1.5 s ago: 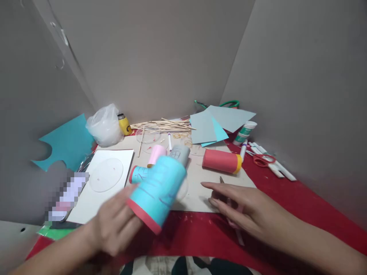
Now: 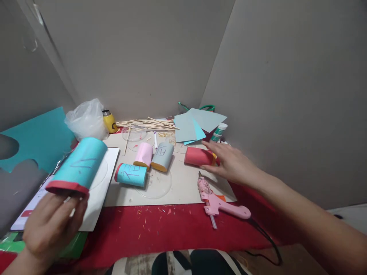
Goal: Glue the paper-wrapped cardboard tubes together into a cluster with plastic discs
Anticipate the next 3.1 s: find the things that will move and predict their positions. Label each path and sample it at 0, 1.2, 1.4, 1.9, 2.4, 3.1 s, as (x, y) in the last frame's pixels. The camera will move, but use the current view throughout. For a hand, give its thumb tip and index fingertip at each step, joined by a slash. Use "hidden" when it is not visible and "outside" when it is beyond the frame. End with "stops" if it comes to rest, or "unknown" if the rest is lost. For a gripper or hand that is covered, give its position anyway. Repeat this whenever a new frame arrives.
blue paper tube with red rim: (79, 168) (87, 164) stops
red paper tube with yellow rim: (201, 157) (162, 200) (164, 201) (152, 201) (153, 197) (154, 195)
left hand: (81, 198)/(87, 193) (148, 233)/(148, 187) (152, 224)/(162, 192) (137, 214)/(152, 189) (139, 206)/(153, 186) (137, 204)/(156, 185)
right hand: (202, 162)/(201, 143) (158, 190)/(157, 178) (159, 189)/(158, 181) (155, 186)/(161, 194) (161, 183)/(162, 189) (166, 177)/(166, 183)

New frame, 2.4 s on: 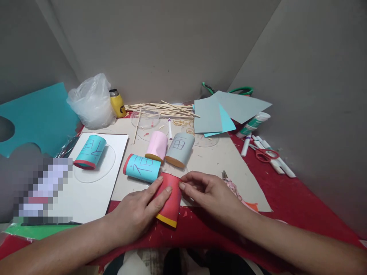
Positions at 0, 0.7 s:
right hand: (179, 184)/(179, 189) (185, 176)/(183, 183)

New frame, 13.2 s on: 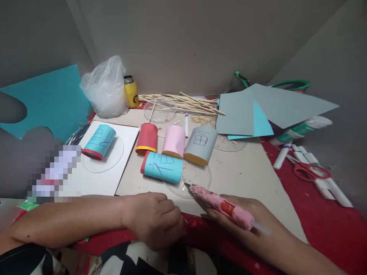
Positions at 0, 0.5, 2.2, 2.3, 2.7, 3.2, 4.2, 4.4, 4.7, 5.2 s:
red paper tube with yellow rim: (147, 139) (147, 139) (165, 180) (192, 213) (215, 245) (201, 232) (199, 199) (198, 199) (195, 199) (194, 197)
pink hot glue gun: (222, 206) (216, 211) (277, 198) (287, 202) stops
left hand: (182, 233)/(175, 225) (139, 142)/(152, 126) (138, 180)/(168, 148) (155, 205)/(198, 181) (193, 258)/(224, 219) (194, 258)/(217, 208) (184, 242)/(201, 209) (188, 249)/(197, 205) (183, 235)/(193, 201) (172, 216)/(189, 199)
right hand: (206, 210)/(205, 213) (205, 211)/(221, 228) (298, 217)/(285, 202) unknown

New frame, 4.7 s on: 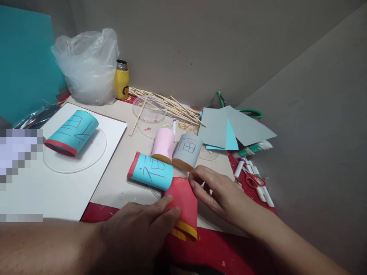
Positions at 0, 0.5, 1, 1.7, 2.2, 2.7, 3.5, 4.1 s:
red paper tube with yellow rim: (182, 207) (181, 205) (181, 210) (185, 208) (182, 208) (177, 210) stops
left hand: (168, 248)/(180, 210) (156, 225)/(175, 207) (154, 233)/(177, 206) (188, 184)/(186, 191) (196, 190)/(201, 193) (194, 200)/(187, 199) (190, 198)/(185, 199) (196, 198)/(187, 197)
right hand: (192, 181)/(193, 188) (186, 177)/(185, 185) (208, 199)/(196, 187) (197, 197)/(187, 186) (189, 204)/(178, 201) (189, 205)/(181, 205) (197, 210)/(186, 209) (192, 205)/(185, 207)

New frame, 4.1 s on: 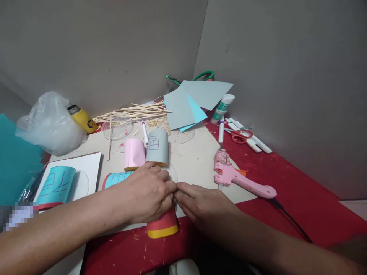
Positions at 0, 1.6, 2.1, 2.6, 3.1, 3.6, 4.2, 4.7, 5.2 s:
blue paper tube with red rim: (56, 187) (92, 196) (210, 184) (186, 175) (188, 179) (186, 179) (182, 176) stops
red paper tube with yellow rim: (162, 215) (157, 214) (157, 214) (157, 214) (157, 214) (157, 214) (157, 214) (160, 222) (162, 224)
left hand: (172, 196)/(168, 197) (73, 195)/(95, 167) (164, 220)/(163, 163) (127, 160)/(131, 154) (130, 157)/(130, 142) (158, 172)/(166, 148) (159, 166)/(164, 149) (161, 199)/(160, 202) (157, 205)/(157, 207)

